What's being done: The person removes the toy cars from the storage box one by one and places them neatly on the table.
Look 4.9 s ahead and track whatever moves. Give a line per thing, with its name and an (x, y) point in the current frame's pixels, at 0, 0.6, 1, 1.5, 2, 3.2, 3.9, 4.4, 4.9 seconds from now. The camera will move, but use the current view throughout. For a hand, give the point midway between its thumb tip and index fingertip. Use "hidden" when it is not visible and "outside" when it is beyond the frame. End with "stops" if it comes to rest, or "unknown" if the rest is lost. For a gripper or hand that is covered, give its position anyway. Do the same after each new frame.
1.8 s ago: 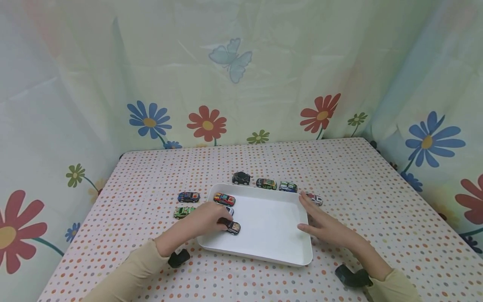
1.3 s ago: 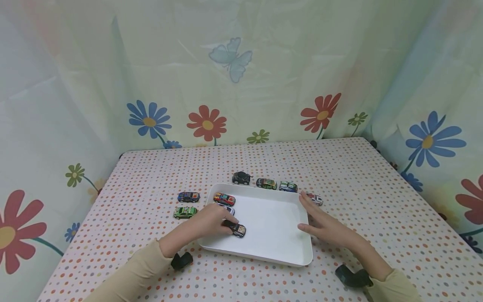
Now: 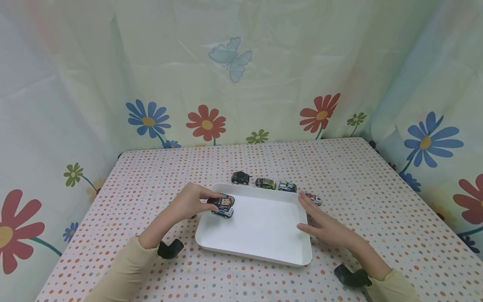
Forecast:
black and orange toy car: (220, 201) (183, 195) (166, 193) (162, 199) stops
left hand: (231, 204) (193, 197) (176, 193) (173, 199) (174, 200) (230, 199) (233, 211) stops

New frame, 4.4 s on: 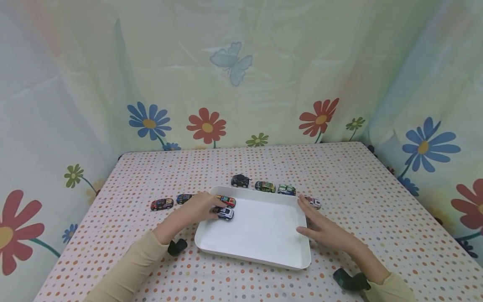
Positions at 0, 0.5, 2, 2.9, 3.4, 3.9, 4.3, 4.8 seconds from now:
white and blue toy car: (223, 214) (224, 210) (157, 214) (158, 218) stops
left hand: (233, 213) (234, 211) (166, 215) (167, 220) (168, 220) (197, 201) (232, 198) (238, 203)

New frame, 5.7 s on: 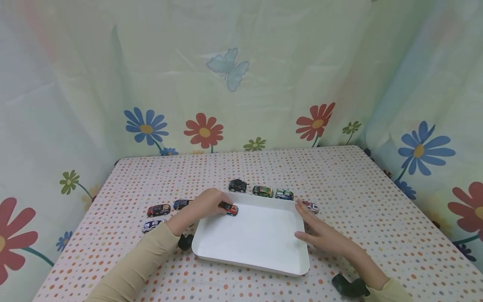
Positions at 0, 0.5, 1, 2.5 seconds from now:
red toy car with teal roof marking: (228, 208) (227, 205) (191, 207) hidden
left hand: (240, 210) (239, 205) (206, 210) unknown

